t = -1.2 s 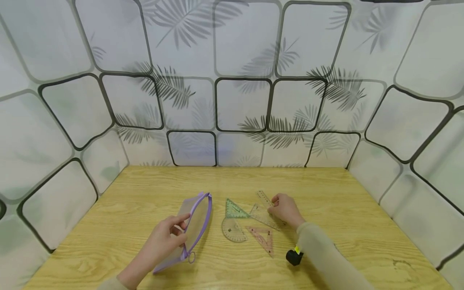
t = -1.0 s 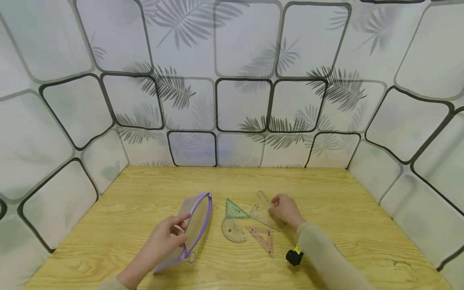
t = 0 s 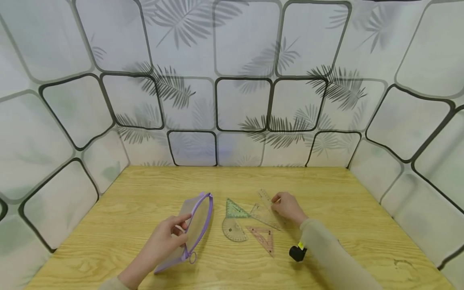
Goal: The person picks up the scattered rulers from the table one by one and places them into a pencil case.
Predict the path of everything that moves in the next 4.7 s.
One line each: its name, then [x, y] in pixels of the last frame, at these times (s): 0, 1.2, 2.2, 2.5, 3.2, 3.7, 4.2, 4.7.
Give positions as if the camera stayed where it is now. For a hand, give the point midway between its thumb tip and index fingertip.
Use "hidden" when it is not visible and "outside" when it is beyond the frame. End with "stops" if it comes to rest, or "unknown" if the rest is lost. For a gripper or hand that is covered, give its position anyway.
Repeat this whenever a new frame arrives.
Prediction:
clear straight ruler: [271, 206] [269, 206] [260, 208] [258, 208] [248, 212] [239, 214] [232, 217] [225, 219]
right hand: [272, 204] [269, 201] [259, 203] [256, 202] [247, 206] [239, 209] [232, 211] [223, 213]

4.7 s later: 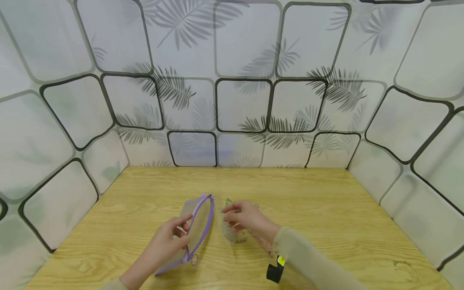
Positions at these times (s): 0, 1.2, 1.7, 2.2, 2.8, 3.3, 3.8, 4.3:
clear straight ruler: [225, 220] [214, 222] [210, 223] [206, 223] [203, 224] [203, 224] hidden hidden
right hand: [223, 213] [212, 213] [208, 214] [205, 214] [204, 213] [205, 212] [207, 211] [208, 210]

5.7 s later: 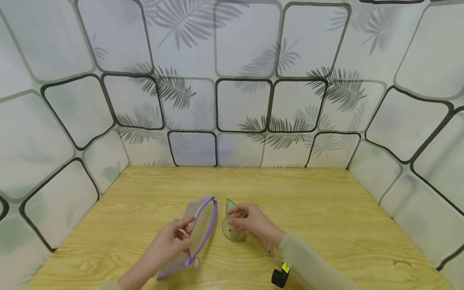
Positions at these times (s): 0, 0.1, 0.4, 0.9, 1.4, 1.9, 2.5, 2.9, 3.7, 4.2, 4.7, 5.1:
right hand: [228, 216] [230, 217] [233, 219] [240, 221] [247, 220] [253, 219] [258, 215] [258, 213] stops

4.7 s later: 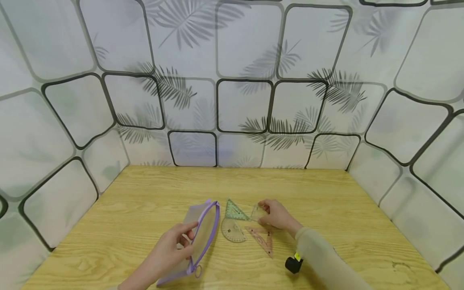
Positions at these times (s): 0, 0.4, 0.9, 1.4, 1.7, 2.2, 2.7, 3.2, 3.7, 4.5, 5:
clear triangle set square: [260, 215] [261, 215] [260, 216] [261, 215] [262, 216] [262, 218] [261, 219] [257, 221] [249, 224] [233, 227] [226, 229]
right hand: [258, 212] [257, 211] [257, 211] [260, 212] [261, 211] [261, 209] [259, 209] [255, 211] [247, 213] [232, 217] [224, 215]

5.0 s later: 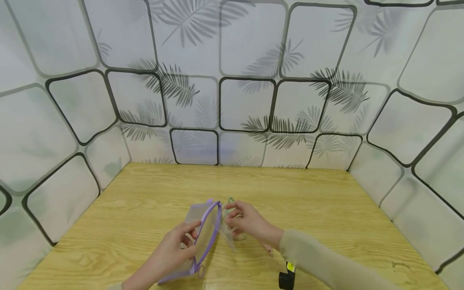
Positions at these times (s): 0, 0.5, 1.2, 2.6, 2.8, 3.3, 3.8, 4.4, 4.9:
clear triangle set square: [228, 227] [222, 228] [211, 229] [206, 230] [205, 230] [205, 231] hidden hidden hidden
right hand: [225, 213] [221, 212] [212, 216] [209, 220] [209, 221] [210, 218] [218, 214] [224, 211] [231, 212]

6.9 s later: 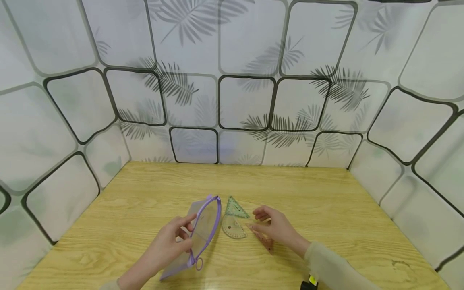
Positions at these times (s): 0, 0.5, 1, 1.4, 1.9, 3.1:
right hand: [252, 219] [256, 223] [257, 225] [257, 227] [257, 231] [257, 231]

